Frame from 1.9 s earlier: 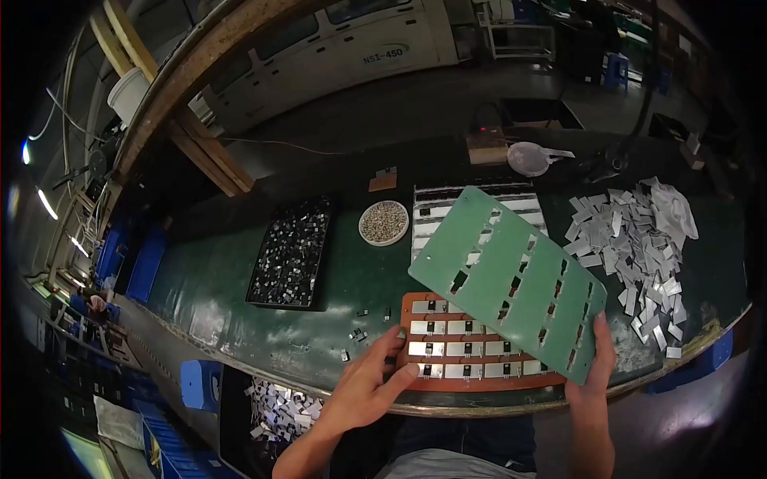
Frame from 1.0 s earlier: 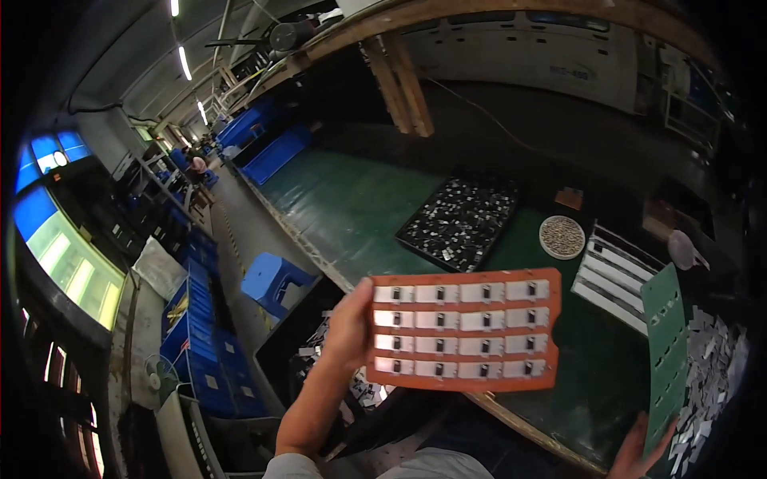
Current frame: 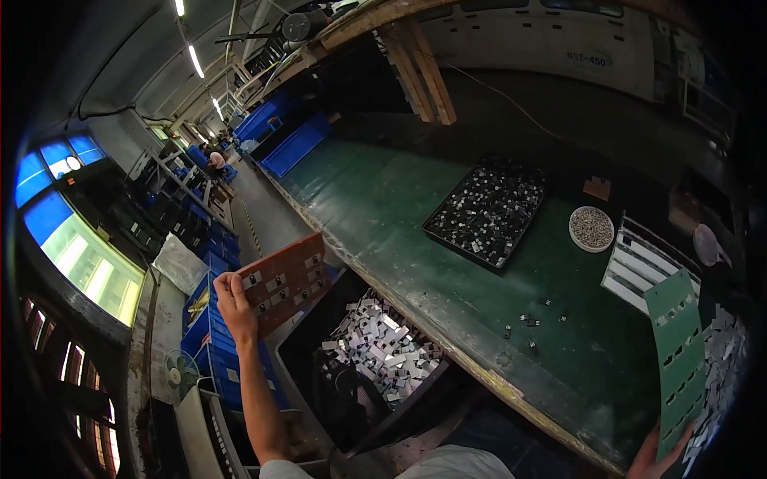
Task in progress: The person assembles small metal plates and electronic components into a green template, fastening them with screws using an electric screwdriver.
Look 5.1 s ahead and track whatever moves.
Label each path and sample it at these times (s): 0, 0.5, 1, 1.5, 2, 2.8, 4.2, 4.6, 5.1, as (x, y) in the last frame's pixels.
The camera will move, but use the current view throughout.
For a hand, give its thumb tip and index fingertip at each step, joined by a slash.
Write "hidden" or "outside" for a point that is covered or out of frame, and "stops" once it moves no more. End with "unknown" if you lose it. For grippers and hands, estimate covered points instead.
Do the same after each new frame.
green slotted template: (677, 356) (671, 360) (659, 392) hidden hidden hidden hidden hidden hidden
orange fixture tray: (283, 284) (313, 287) (400, 304) (598, 373) (611, 381) stops
metal plate with black component: (251, 280) (277, 282) (317, 284) (585, 320) (605, 333) hidden hidden hidden hidden
metal plate with black component: (277, 283) (315, 293) (369, 305) (599, 356) (613, 364) (618, 368) hidden hidden hidden
metal plate with black component: (264, 307) (290, 317) (328, 330) (558, 358) (577, 368) hidden (576, 365) (602, 358) hidden
metal plate with black component: (316, 274) (379, 294) (472, 318) (639, 405) (648, 410) (644, 415) hidden hidden hidden
left hand: (235, 274)/(236, 274) (284, 288)/(274, 282) (276, 266)/(298, 262) (578, 306)/(574, 300) (590, 345)/(603, 322) (609, 376)/(624, 356) (571, 338)/(574, 331) (550, 363)/(548, 356) (337, 319)/(326, 280)

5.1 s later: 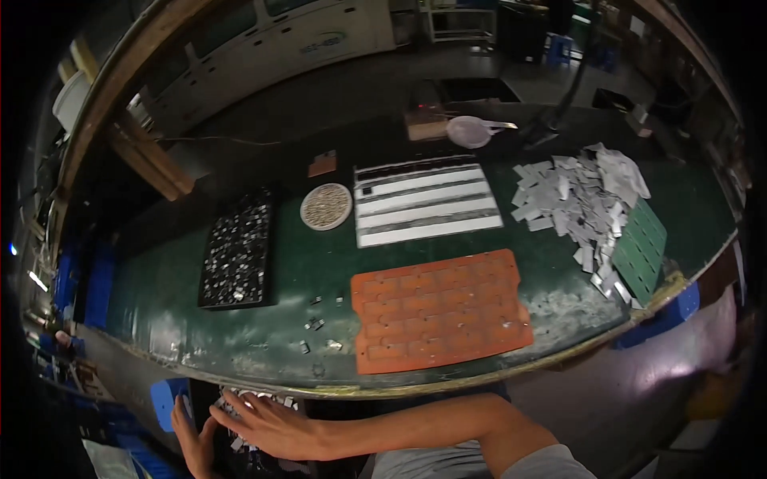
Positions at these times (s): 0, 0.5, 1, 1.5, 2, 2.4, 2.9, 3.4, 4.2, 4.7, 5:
left hand: (210, 421)/(176, 397) (434, 319)/(435, 261) (543, 240)/(549, 201) (547, 218)/(554, 205) (550, 222)/(556, 206) (549, 230)/(551, 217) (444, 301)/(448, 281) (414, 323)/(424, 288) (388, 294)/(397, 285) stops
right hand: (253, 429)/(219, 403) (540, 248)/(542, 190) (561, 237)/(559, 197) (576, 222)/(572, 211) (581, 239)/(584, 239) (586, 233)/(595, 234) (500, 311)/(501, 308) (504, 313)/(507, 298) (518, 271)/(512, 265) (509, 277)/(500, 266) (497, 294)/(486, 282)

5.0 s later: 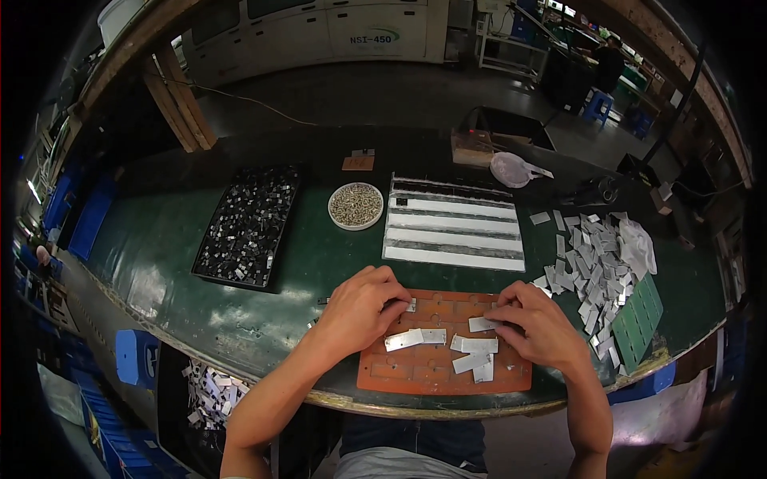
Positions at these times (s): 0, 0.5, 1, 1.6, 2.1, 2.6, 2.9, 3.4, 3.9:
small metal plate: (482, 323) (485, 325) (470, 309) hidden hidden (475, 308) stops
small metal plate: (404, 339) (402, 335) (378, 309) (403, 311) (424, 305) stops
small metal plate: hidden hidden hidden hidden hidden hidden hidden (505, 342) (514, 326)
left hand: (401, 305)/(404, 301) (404, 346)/(405, 328) (379, 312)/(385, 300) (397, 323)/(398, 312) (399, 333)/(406, 323) (424, 333)/(428, 325) (451, 346)/(452, 331) (444, 326)/(453, 316) (433, 319)/(443, 307)
right hand: (501, 330)/(494, 317) (498, 329)/(493, 317) (484, 324)/(482, 318) (442, 347)/(442, 332) (446, 336)/(452, 330) (491, 356)/(475, 335) (496, 357)/(484, 341) (510, 354)/(500, 335) (521, 331)/(519, 316)

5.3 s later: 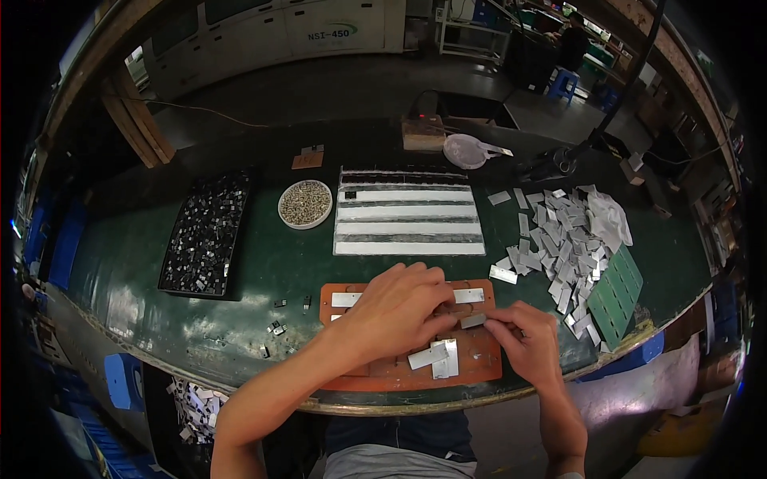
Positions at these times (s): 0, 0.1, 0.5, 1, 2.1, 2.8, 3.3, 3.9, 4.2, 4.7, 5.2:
small metal plate: (427, 356) (424, 355) (414, 352) (358, 358) hidden (348, 346) stops
small metal plate: (445, 362) (445, 362) (445, 362) (442, 364) (458, 368) (475, 337) stops
left hand: (446, 322)/(443, 308) (432, 350)/(427, 331) (409, 360)/(409, 346) (354, 364)/(354, 352) (418, 331)/(430, 317) (456, 324)/(454, 316) (456, 323)/(455, 315) (439, 314)/(443, 306) (397, 305)/(405, 294) (401, 307)/(408, 296) (389, 305)/(400, 293)
right hand: (487, 326)/(488, 315) (482, 327)/(482, 319) (475, 335)/(463, 322) (459, 373)/(435, 364) (477, 374)/(471, 356) (495, 351)/(496, 348) (494, 328)/(492, 316) (496, 323)/(495, 311) (545, 279)/(558, 246) (569, 263)/(566, 252) (576, 268)/(573, 256)

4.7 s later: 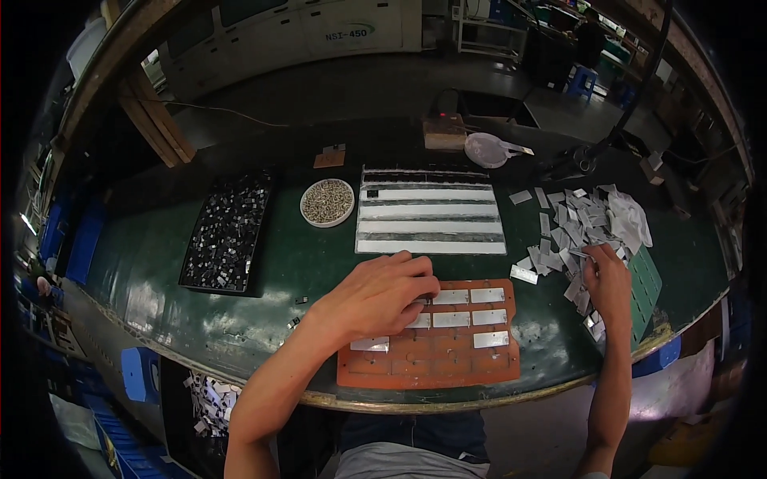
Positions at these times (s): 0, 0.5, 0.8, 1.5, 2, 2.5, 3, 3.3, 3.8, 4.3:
small metal plate: hidden hidden hidden (403, 316) (391, 338) (379, 359) (382, 367) hidden hidden hidden
small metal plate: hidden hidden hidden (416, 325) (416, 325) (416, 325) (416, 325) (416, 325) (393, 335) (414, 344)
left hand: (422, 305)/(429, 294) (411, 303)/(421, 291) (448, 350)/(465, 316) (394, 321)/(400, 306) (347, 357)/(348, 345) (368, 374)/(376, 361) (374, 377)/(378, 370) (387, 371)/(383, 361) (397, 344)/(394, 329) (409, 353)/(419, 336)
right hand: (589, 263)/(587, 252) (597, 269)/(594, 257) (473, 344)/(469, 330) (459, 346)/(450, 329) (460, 338)/(456, 321) (463, 354)/(458, 341) (466, 349)/(460, 338) (433, 336)/(432, 320) (517, 288)/(518, 247) (549, 283)/(549, 261)

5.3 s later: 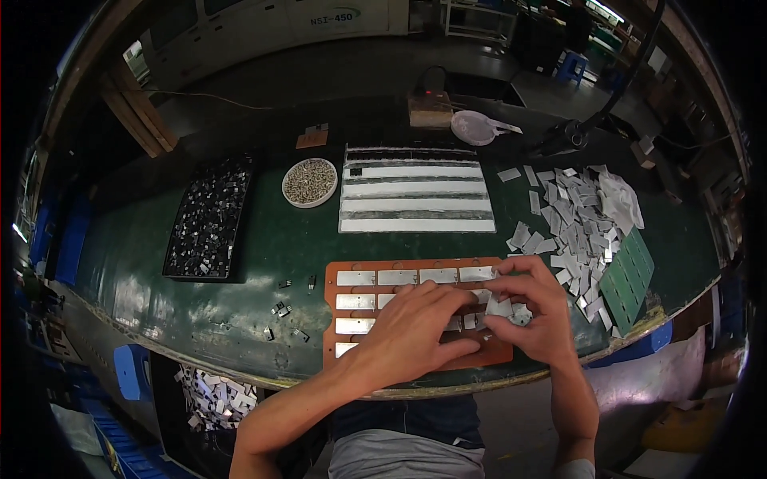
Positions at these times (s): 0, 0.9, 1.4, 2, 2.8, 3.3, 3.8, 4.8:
small metal plate: hidden hidden (407, 332) (419, 360) (412, 349) stops
small metal plate: (519, 260) (519, 260) (519, 260) (519, 260) (519, 260) (519, 260) (517, 262) (481, 335)
left hand: (469, 334)/(474, 302) (467, 347)/(470, 325) (395, 342)/(401, 325) (403, 374)/(408, 355) (400, 362)/(403, 348) (404, 360)/(403, 354) (404, 353)/(415, 330) (400, 331)/(398, 324)
right hand: (487, 319)/(490, 283) (479, 330)/(492, 298) (490, 322)/(488, 314) (453, 370)/(449, 350) (449, 366)/(445, 352) (462, 359)/(456, 347) (525, 277)/(518, 258) (498, 346)/(502, 342)

